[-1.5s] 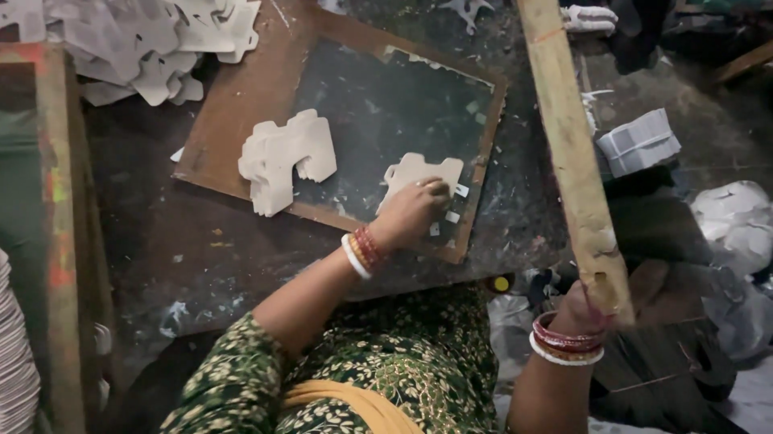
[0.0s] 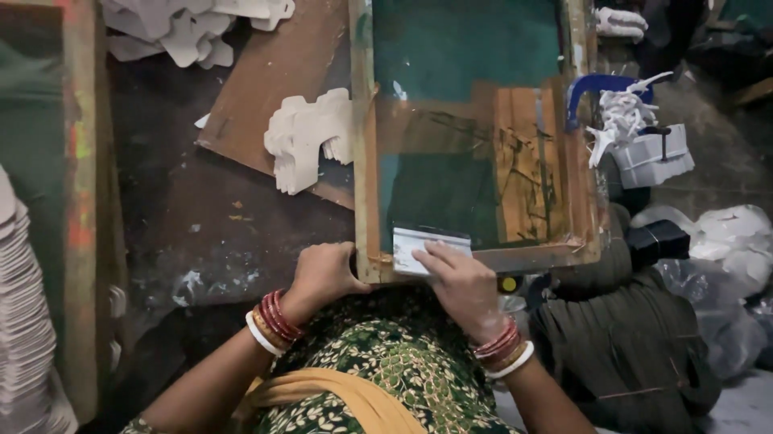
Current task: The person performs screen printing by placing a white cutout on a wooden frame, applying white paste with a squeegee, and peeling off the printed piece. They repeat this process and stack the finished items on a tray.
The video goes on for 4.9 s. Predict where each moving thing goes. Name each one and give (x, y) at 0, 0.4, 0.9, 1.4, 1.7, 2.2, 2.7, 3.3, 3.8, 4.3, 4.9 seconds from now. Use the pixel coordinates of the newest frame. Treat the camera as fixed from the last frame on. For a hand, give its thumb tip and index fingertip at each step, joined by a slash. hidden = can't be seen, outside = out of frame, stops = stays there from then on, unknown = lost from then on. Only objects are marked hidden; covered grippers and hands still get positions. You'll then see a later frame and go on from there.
wooden printing screen with green mesh: (471, 121) (520, 115) (607, 123) (617, 132) (607, 143) (610, 142) (481, 116) (470, 120) (537, 113) (611, 123) (596, 123)
squeegee with metal handle: (431, 247) (569, 258) (683, 222) (693, 234) (680, 240) (683, 240) (447, 227) (430, 234) (604, 217) (690, 235) (672, 215)
white cutout: (324, 123) (324, 123) (324, 123) (290, 123) (405, 179) (447, 186) hidden hidden (439, 185) (439, 185) hidden
left hand: (371, 291)/(350, 266) (436, 373)/(460, 310) (415, 168)/(411, 162) (327, 149)/(324, 144) (417, 212)/(433, 202) (459, 230)/(471, 220) (383, 251)/(383, 242) (367, 286)/(351, 260) (400, 204)/(403, 199) (319, 126)/(302, 108) (355, 176)/(356, 163)
right hand: (433, 264)/(417, 248) (538, 250)/(557, 246) (628, 284)/(675, 283) (644, 289)/(688, 295) (669, 293)/(725, 303) (627, 300)/(686, 298) (472, 241)/(465, 224) (427, 249)/(417, 235) (597, 266)/(603, 255) (680, 283)/(710, 281) (664, 282)/(719, 288)

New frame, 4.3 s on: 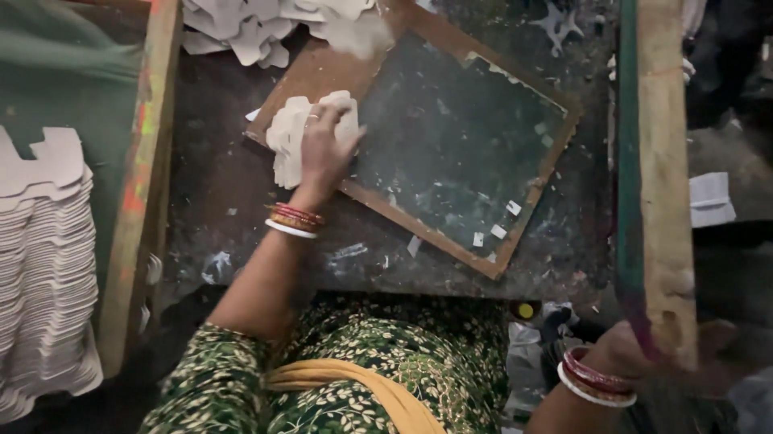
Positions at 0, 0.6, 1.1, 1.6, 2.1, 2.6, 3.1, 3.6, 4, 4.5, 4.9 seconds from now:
wooden printing screen with green mesh: (655, 151) (638, 149) (648, 159) (649, 157) (657, 152) (653, 149) (527, 124) (509, 133) (507, 132) (499, 128) (532, 121)
squeegee with metal handle: (731, 271) (712, 250) (722, 255) (725, 253) (736, 248) (731, 247) (482, 237) (526, 204) (455, 199) (453, 246) (560, 247)
white cutout: (326, 123) (330, 134) (454, 169) (470, 186) (474, 188) (472, 191) hidden hidden hidden hidden (441, 184)
left hand: (360, 129)/(346, 111) (389, 181)/(392, 167) (463, 208)/(484, 195) (479, 240)/(488, 220) (486, 246)/(494, 221) (485, 223)/(494, 219) (404, 237)/(417, 239) (401, 288)/(386, 264) (395, 286)/(376, 264) (388, 287)/(372, 262) (421, 287)/(442, 250)
right hand: (718, 319)/(750, 320) (698, 317)/(758, 330) (710, 316)/(753, 318) (713, 311)/(744, 306) (729, 304)/(750, 283) (725, 303)/(750, 287) (499, 252)/(497, 240) (541, 218)/(537, 204) (462, 206)/(463, 200) (459, 260)/(443, 242) (533, 266)/(543, 253)

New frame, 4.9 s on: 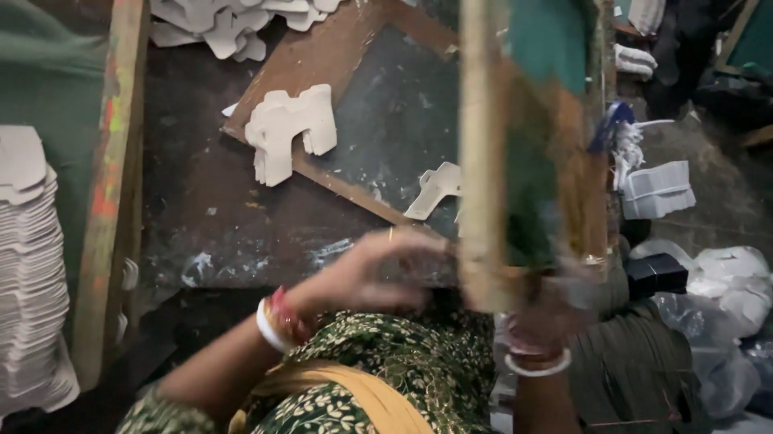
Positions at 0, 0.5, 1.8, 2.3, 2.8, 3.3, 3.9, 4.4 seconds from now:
wooden printing screen with green mesh: (529, 121) (608, 138) (590, 142) (501, 133) (495, 133) (555, 128) (615, 138) (629, 148)
squeegee with metal handle: (556, 247) (675, 253) (653, 245) (460, 178) (441, 253) (598, 262) (687, 254) (705, 251)
white cutout: (440, 184) (393, 94) hidden hidden hidden hidden hidden hidden
white cutout: (297, 118) (297, 118) (456, 191) (457, 191) (457, 190) (458, 190) hidden hidden
left hand: (420, 289)/(441, 251) (368, 116)/(370, 115) (467, 248)/(478, 227) (390, 291)/(366, 263) (381, 291)/(362, 264) (421, 243)/(432, 229) (336, 151)/(319, 118) (402, 198)/(415, 187)
right hand: (529, 265)/(539, 253) (663, 301)/(676, 295) (648, 285)/(650, 270) (471, 188)/(470, 176) (446, 272)/(432, 252) (575, 285)/(592, 267) (622, 294)/(670, 297) (644, 296)/(688, 306)

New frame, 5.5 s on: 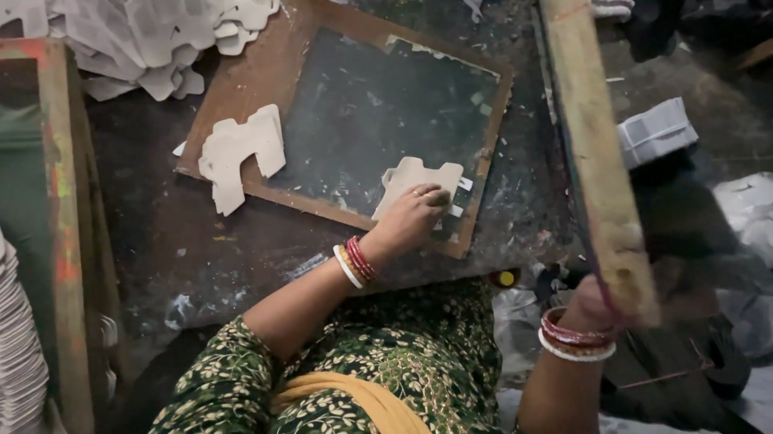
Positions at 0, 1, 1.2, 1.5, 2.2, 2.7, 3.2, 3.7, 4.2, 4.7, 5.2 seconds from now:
wooden printing screen with green mesh: (586, 127) (439, 127) (436, 127) (452, 120) (536, 112) (521, 126) (536, 126) (439, 124) (431, 129) (471, 118) (547, 102)
squeegee with metal handle: (676, 211) (413, 214) (410, 261) (500, 238) (633, 213) (618, 211) (633, 205) (410, 215) (404, 236) (545, 226) (641, 203)
white cutout: (420, 183) (393, 195) (385, 199) (371, 205) hidden hidden hidden hidden hidden hidden hidden
white cutout: (245, 141) (245, 141) (245, 141) (245, 141) (254, 154) (387, 184) (415, 190) (407, 194) (397, 198) (383, 204) (303, 104)
left hand: (436, 226)/(447, 209) (358, 305)/(336, 281) (359, 306)/(339, 280) (379, 342)/(392, 276) (294, 184)/(272, 156) (400, 217)/(420, 196) (434, 236)/(449, 211) (368, 291)/(341, 276) (353, 309)/(331, 284) (379, 284)/(389, 252) (296, 134)/(292, 128)
right hand: (615, 259)/(681, 266) (423, 231)/(406, 215) (423, 285)/(401, 261) (503, 268)/(504, 241) (622, 254)/(648, 237) (613, 257)/(643, 243) (636, 252)/(675, 233) (427, 231)/(419, 211) (417, 250)/(400, 240) (523, 258)/(539, 237) (594, 269)/(631, 255)

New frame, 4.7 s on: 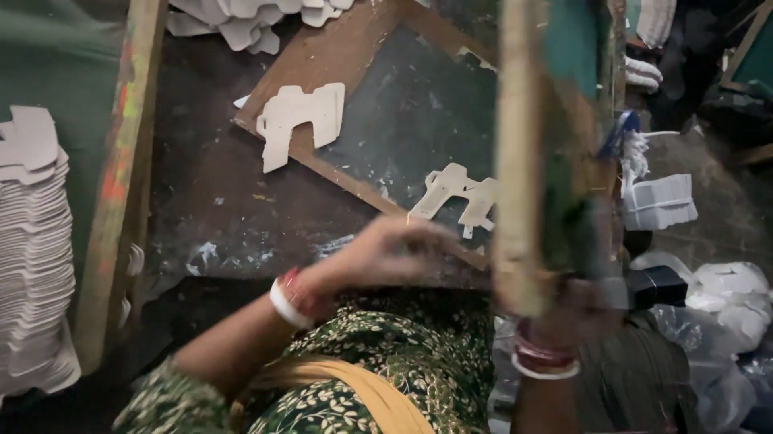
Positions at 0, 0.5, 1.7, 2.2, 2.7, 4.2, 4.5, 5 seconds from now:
wooden printing screen with green mesh: (553, 133) (629, 137) (632, 148) (518, 131) (508, 132) (634, 135) (643, 150) (603, 142)
squeegee with metal handle: (598, 253) (695, 255) (707, 248) (455, 227) (456, 204) (704, 245) (722, 255) (670, 240)
white cutout: (457, 190) (395, 73) hidden hidden hidden hidden hidden hidden
white cutout: (304, 112) (304, 112) (467, 186) hidden hidden hidden hidden hidden
white cutout: hidden hidden (311, 99) (311, 99) (311, 99) (428, 155) (475, 169) (469, 180)
left hand: (431, 266)/(449, 237) (374, 101)/(369, 95) (474, 222)/(488, 215) (404, 258)/(394, 243) (377, 279)/(364, 251) (435, 193)/(455, 176) (484, 221)/(494, 204) (468, 235)/(484, 224)
right hand: (569, 277)/(585, 262) (629, 306)/(672, 301) (689, 292)/(717, 276) (474, 243)/(472, 222) (461, 223)/(450, 205) (649, 302)/(690, 306) (687, 309)/(729, 299) (621, 282)/(666, 293)

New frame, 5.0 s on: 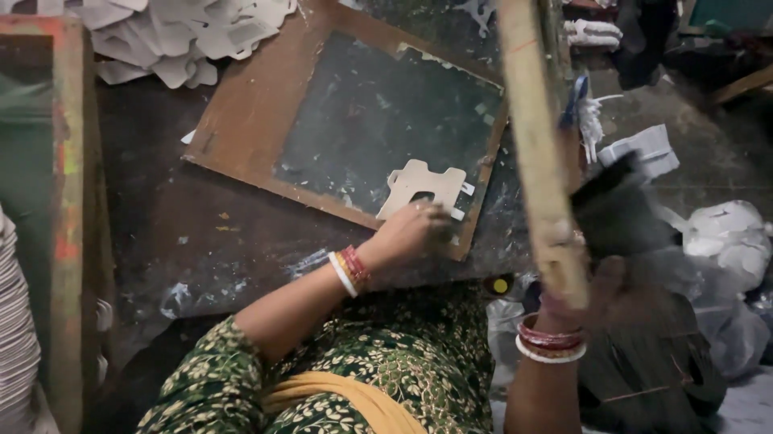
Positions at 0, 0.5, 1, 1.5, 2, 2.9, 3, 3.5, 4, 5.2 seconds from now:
wooden printing screen with green mesh: (540, 127) (456, 126) (445, 117) (440, 119) (446, 126) (504, 96) (543, 96) (580, 89) (443, 138) (446, 131)
squeegee with metal handle: (622, 211) (434, 163) (423, 230) (537, 208) (430, 140) (580, 212) (627, 212) (541, 207) (468, 203) hidden
white cutout: (424, 186) hidden hidden hidden hidden (406, 182) (418, 178) (331, 94) hidden hidden
left hand: (436, 240)/(449, 225) (375, 292)/(353, 265) (367, 286)/(349, 265) (363, 285)/(346, 264) (357, 293)/(337, 266) (408, 326)/(436, 287) (386, 227)/(386, 219) (310, 116)/(299, 111) (370, 293)/(338, 271) (163, 241)/(168, 218)
right hand: (585, 262)/(629, 265) (450, 169)/(444, 162) (448, 231)/(434, 225) (552, 224)/(532, 212) (437, 148)/(432, 134) (543, 246)/(576, 229) (591, 246)/(620, 232) (522, 254)/(528, 240) (480, 221)/(489, 207) (313, 84)/(311, 63)

